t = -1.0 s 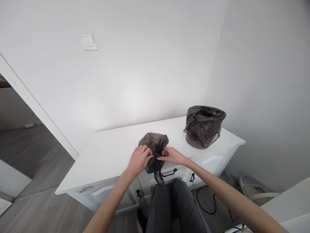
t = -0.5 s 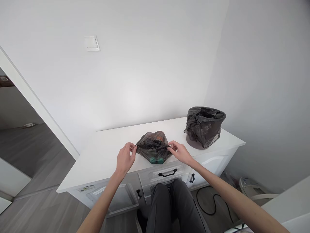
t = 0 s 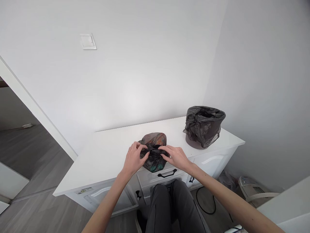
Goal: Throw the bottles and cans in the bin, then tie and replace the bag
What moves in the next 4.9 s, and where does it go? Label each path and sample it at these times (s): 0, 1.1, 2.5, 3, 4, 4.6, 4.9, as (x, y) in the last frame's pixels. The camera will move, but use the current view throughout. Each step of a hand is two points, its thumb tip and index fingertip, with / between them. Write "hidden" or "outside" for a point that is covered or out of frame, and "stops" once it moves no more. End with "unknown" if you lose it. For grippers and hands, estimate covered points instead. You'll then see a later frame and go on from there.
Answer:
loose black trash bag: (154, 151) (148, 159) (151, 155) (151, 155) (146, 161) stops
clear bottle with teal cap: hidden hidden hidden (149, 166) (98, 135) (95, 142) (96, 140)
clear bottle with teal cap: hidden hidden (160, 162) (159, 162) (158, 161) (158, 161) (161, 155)
left hand: (148, 153)/(147, 148) (116, 145)/(113, 146) (140, 170)/(152, 166) (145, 172)/(151, 170) (93, 125)/(90, 125) (97, 133)/(90, 135) unknown
right hand: (162, 154)/(158, 149) (175, 179)/(176, 174) (166, 164)/(155, 162) (164, 165)/(155, 163) (164, 165)/(155, 163) (163, 164)/(154, 162) (160, 158)/(155, 154)

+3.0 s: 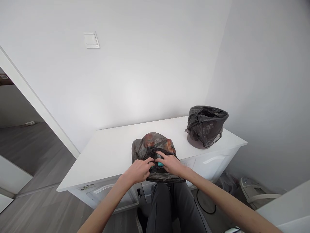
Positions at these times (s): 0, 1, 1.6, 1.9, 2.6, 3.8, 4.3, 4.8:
loose black trash bag: (154, 153) (151, 157) (151, 157) (151, 157) (151, 157) (147, 159) (151, 159) (155, 160)
clear bottle with teal cap: (152, 164) (103, 132) (99, 140) (100, 136) stops
clear bottle with teal cap: (160, 161) (160, 160) (159, 159) (163, 153) (137, 153) hidden (94, 141) (94, 141)
left hand: (147, 170)/(153, 168) (97, 123)/(94, 122) (100, 131)/(93, 132) unknown
right hand: (166, 164)/(157, 161) (166, 164)/(157, 162) (165, 163)/(156, 161) (162, 156)/(158, 152) (169, 161)/(163, 152) (147, 158)/(144, 148) unknown

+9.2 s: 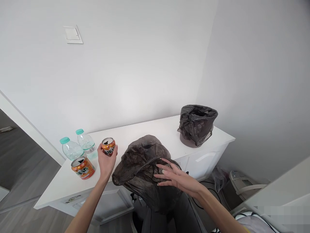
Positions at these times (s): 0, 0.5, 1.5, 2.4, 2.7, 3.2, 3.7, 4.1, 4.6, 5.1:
loose black trash bag: (148, 172) (148, 172) (146, 171) (150, 165) (150, 166) (148, 164) (147, 163) (146, 158) (139, 158) (144, 171)
orange soda can: (108, 147) (106, 153) (94, 155) stops
left hand: (118, 147)/(105, 143) (116, 151)/(98, 146) (129, 162)/(127, 157) (139, 165)/(139, 159) (138, 159)/(135, 150) (143, 177)/(146, 163) (126, 184)/(142, 171) unknown
right hand: (166, 170)/(161, 157) (170, 170)/(164, 160) (163, 168)/(159, 165) (166, 143)/(166, 142) (172, 147)/(174, 143) (171, 161)/(169, 150) (176, 167)/(170, 152) (173, 153)/(173, 155) (166, 161)/(168, 162) (159, 196)/(164, 202)

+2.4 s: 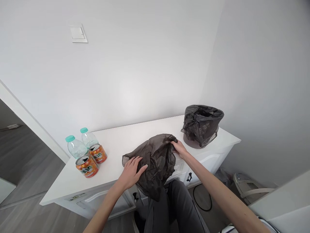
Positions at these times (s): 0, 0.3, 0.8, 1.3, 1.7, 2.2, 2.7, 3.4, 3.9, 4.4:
loose black trash bag: (153, 164) (153, 165) (151, 163) (150, 163) (149, 157) (142, 157) (148, 171) (154, 171) (161, 179) (160, 174)
left hand: (143, 165)/(142, 158) (142, 158)/(138, 149) (147, 177)/(150, 163) (129, 183)/(146, 170) unknown
right hand: (169, 142)/(170, 142) (176, 146)/(178, 143) (174, 161)/(172, 150) (180, 167)/(173, 152) (177, 153)/(176, 154) (169, 161)/(171, 162) (163, 196)/(168, 203) (158, 175)/(153, 183) (177, 209)/(168, 202) (172, 193)/(167, 206)

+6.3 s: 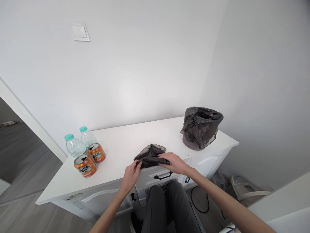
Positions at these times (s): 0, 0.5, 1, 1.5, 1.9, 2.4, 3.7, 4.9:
loose black trash bag: (152, 157) (149, 155) (149, 157) (151, 148) (167, 133) (171, 130) (178, 127) (178, 127)
small bin with black liner: (201, 128) (201, 128) (201, 128) (201, 128) (201, 128) (201, 128) (201, 128) (179, 132)
left hand: (142, 163)/(143, 165) (150, 160)/(153, 151) (142, 162)/(145, 154) (128, 155)/(131, 155) (131, 155)/(133, 157) stops
right hand: (160, 168)/(156, 160) (156, 152)/(156, 150) (148, 161)/(147, 149) (142, 157)/(144, 150) (161, 138)/(162, 135) (163, 137)/(165, 134) (167, 149)/(168, 143) (182, 126)/(183, 125)

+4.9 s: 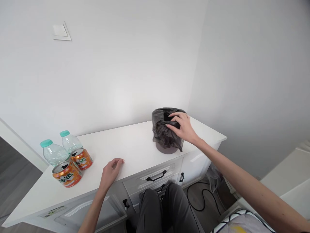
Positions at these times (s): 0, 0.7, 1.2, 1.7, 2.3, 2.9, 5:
small bin with black liner: (169, 131) (144, 134) stops
clear bottle with teal cap: (71, 144) (71, 144) (71, 144) (71, 144) (85, 138) (131, 107) hidden
left hand: (122, 160)/(124, 162) (124, 159)/(125, 162) (121, 162)/(122, 160) (83, 133)/(71, 124) (86, 129)/(88, 126) (120, 88)/(113, 83) unknown
right hand: (171, 124)/(172, 123) (170, 129)/(168, 132) (167, 138)/(168, 144) stops

